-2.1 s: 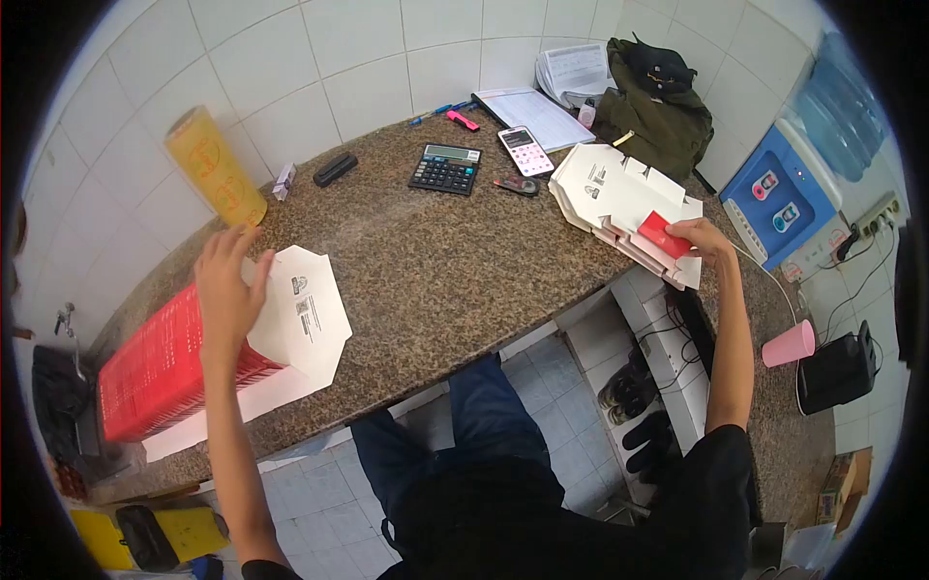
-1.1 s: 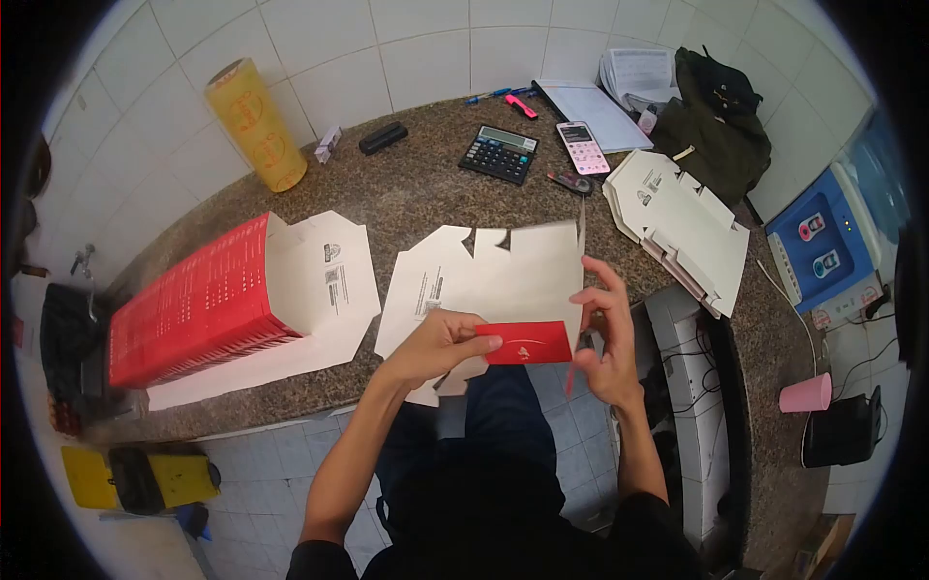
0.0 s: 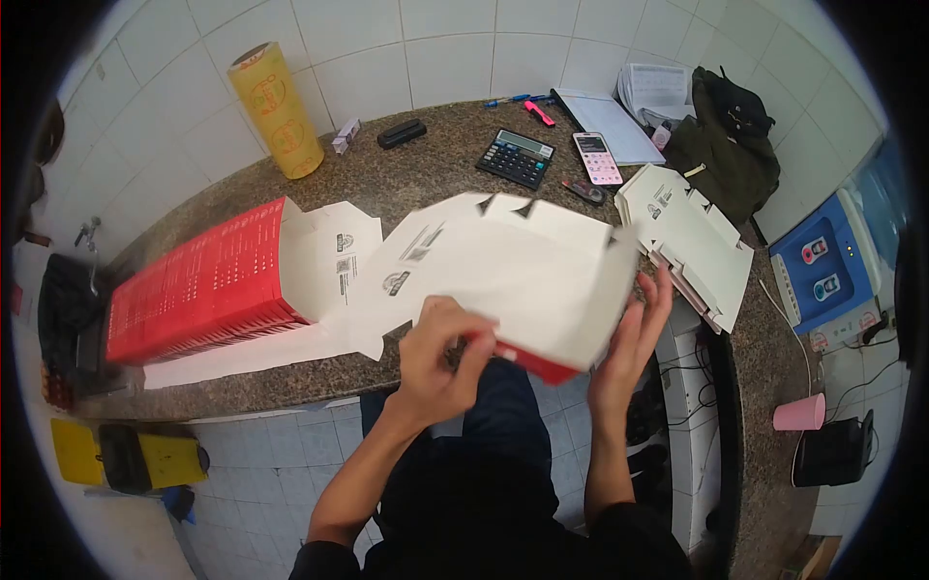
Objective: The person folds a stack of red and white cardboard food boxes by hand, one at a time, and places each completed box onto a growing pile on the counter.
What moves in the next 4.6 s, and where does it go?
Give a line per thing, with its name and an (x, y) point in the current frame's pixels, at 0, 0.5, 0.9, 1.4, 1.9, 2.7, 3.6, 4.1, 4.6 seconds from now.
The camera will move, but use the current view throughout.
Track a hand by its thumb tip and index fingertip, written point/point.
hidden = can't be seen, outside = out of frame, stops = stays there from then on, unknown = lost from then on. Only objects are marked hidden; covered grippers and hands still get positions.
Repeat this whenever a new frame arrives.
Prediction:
red and white cardboard food box: (501, 283) (456, 273) (435, 257) (445, 234) (524, 277) (423, 319) (458, 412) (489, 356) (461, 409)
left hand: (483, 322)/(478, 297) (448, 257)/(483, 234) (443, 278)/(494, 267) (468, 293)/(484, 254) (487, 302)/(509, 279) (399, 274)/(437, 269) (450, 298)/(462, 312) (419, 336)/(389, 288) (427, 386)/(430, 332)
right hand: (634, 300)/(660, 266) (558, 357)/(543, 331) (529, 392)/(530, 312) (487, 351)/(512, 297) (529, 293)/(544, 258) (471, 430)/(461, 427) (499, 334)/(490, 315) (555, 339)/(533, 303) (539, 360)/(524, 320)

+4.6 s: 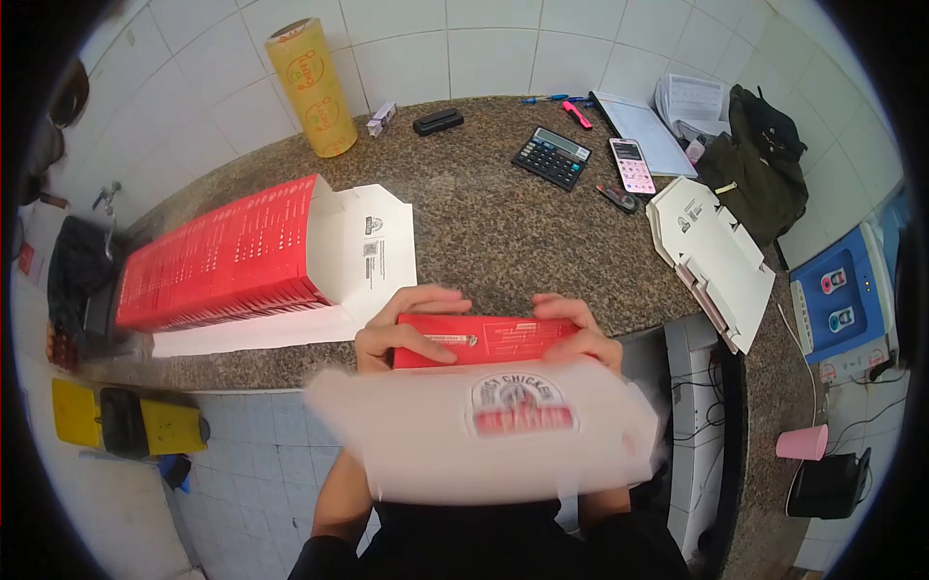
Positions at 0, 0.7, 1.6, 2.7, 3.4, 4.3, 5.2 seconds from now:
red and white cardboard food box: (486, 406) (487, 290) (452, 303) (344, 242) (359, 245) (348, 247) (348, 247)
left hand: (456, 380)/(464, 325) (379, 333)/(381, 250) (360, 283)/(376, 197) (316, 169)/(306, 188) (317, 167)/(308, 187) (318, 165)/(305, 186) (388, 180)/(377, 156)
right hand: (567, 363)/(556, 322) (544, 433)/(603, 257) (504, 417)/(469, 406) (342, 267)/(318, 243) (342, 175)/(345, 195) (418, 222)/(402, 255) (732, 299)/(733, 302)

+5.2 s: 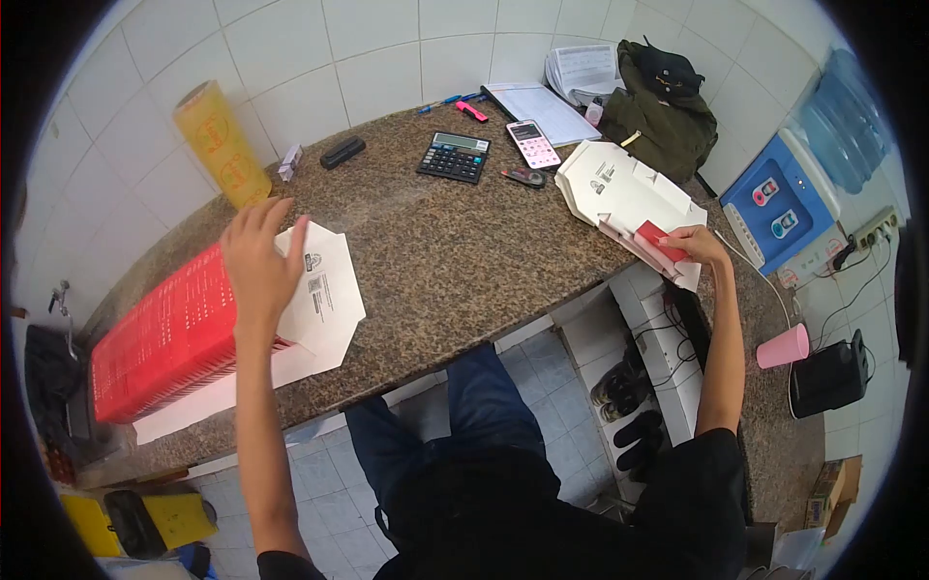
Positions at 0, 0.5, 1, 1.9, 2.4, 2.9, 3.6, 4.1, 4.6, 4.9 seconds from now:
red and white cardboard food box: (633, 206) (665, 138) (431, 289) (406, 284) (456, 226) (413, 248) (483, 278) (438, 290) (408, 365) (454, 416)
left hand: (299, 217)/(285, 197) (419, 246)/(419, 214) (450, 328)/(455, 321) (439, 283)/(425, 281) (420, 263)/(446, 239) (398, 251)/(438, 236) (443, 291)/(454, 260) (396, 276)/(404, 244) (368, 272)/(409, 282) (415, 296)/(430, 312)
right hand: (662, 237)/(664, 241) (711, 167)/(711, 155) (578, 265)/(570, 252) (468, 295)/(461, 270) (526, 283)/(547, 241) (487, 337)/(479, 281) (504, 233)/(503, 197) (443, 314)/(452, 274) (482, 387)/(475, 386) (506, 328)/(477, 317)

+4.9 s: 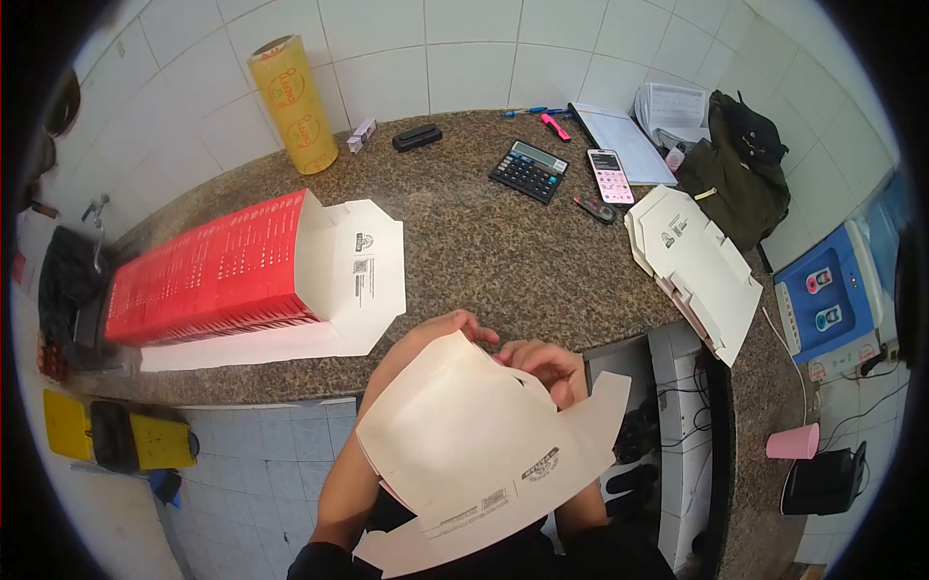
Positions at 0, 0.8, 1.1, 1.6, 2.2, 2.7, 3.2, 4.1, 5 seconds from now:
red and white cardboard food box: (472, 442) (461, 422) (462, 418) (486, 309) (489, 386) (462, 341) (441, 241) (334, 254) (351, 260)
left hand: (464, 311)/(475, 331) (463, 293)/(469, 300) (453, 285)/(464, 304) (376, 279)/(399, 279) (432, 380)/(438, 324) (399, 343)/(394, 318) (328, 133)/(346, 141) (307, 182)/(293, 206) (304, 179)/(294, 208)
right hand: (549, 371)/(523, 351) (490, 331)/(488, 332) (500, 336)/(497, 326) (524, 403)/(513, 344) (541, 372)/(540, 332) (565, 344)/(565, 318) (445, 357)/(412, 352) (313, 296)/(298, 287) (344, 224)/(355, 218)

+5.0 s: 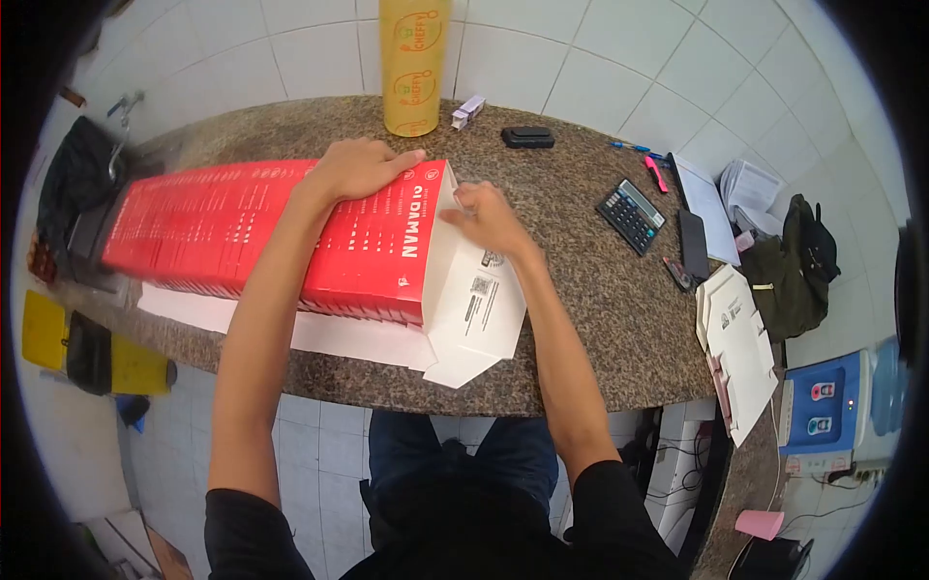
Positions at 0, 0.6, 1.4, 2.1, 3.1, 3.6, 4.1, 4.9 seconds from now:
red and white cardboard food box: (736, 349) (736, 349) (736, 349) (738, 351) (669, 321) (585, 358) (596, 357) (650, 357)
left hand: (422, 151)/(388, 175) (420, 152)/(384, 177) (419, 152)/(379, 177) (419, 151)/(381, 175) (561, 413)/(612, 363) (611, 408)/(614, 401) (632, 403)/(646, 373) (693, 392)/(702, 385)
right hand: (442, 213)/(454, 209) (488, 146)/(455, 151) (591, 228)/(594, 230) (716, 284)/(725, 282) (664, 414)/(664, 402) (674, 431)/(686, 408) (655, 420)/(670, 405) (709, 483)/(731, 461)

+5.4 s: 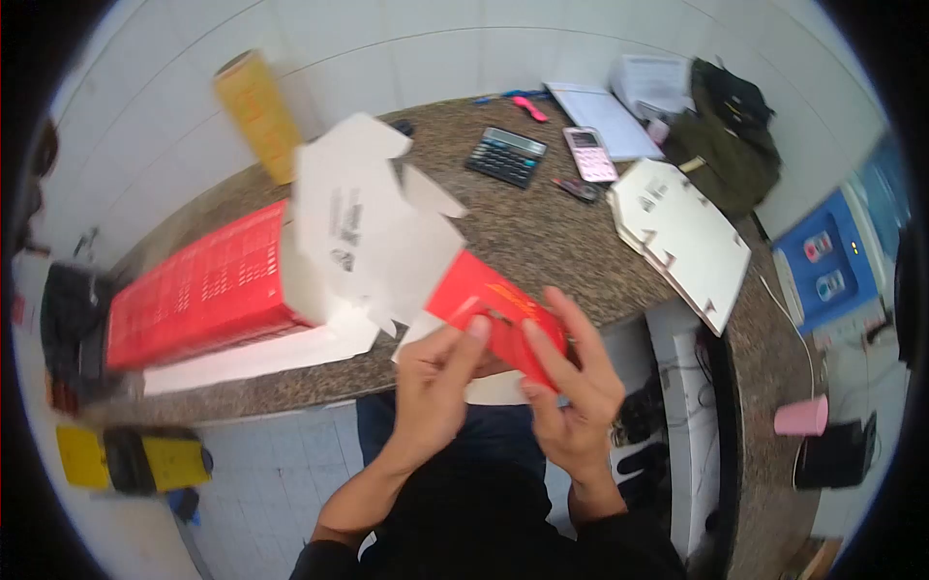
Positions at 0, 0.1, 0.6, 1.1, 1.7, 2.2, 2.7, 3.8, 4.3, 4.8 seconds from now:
red and white cardboard food box: (436, 275) (418, 265) (396, 265) (489, 321) (449, 338) (387, 367) (458, 447) (477, 429) (408, 361) (378, 237)
left hand: (477, 314)/(509, 318) (493, 329)/(508, 361) (451, 353)/(454, 302) (438, 364)/(454, 326) (424, 357)/(428, 323) (413, 314)/(447, 315) (435, 325)/(453, 329) (410, 423)/(402, 363) (352, 365)/(339, 335) (283, 147)/(312, 152)
right hand: (504, 379)/(517, 326) (507, 364)/(517, 317) (480, 374)/(495, 314) (497, 338)/(506, 308) (462, 386)/(465, 354) (479, 403)/(464, 390) (497, 397)/(484, 374) (534, 391)/(501, 339) (548, 333)/(519, 309) (424, 340)/(399, 336)

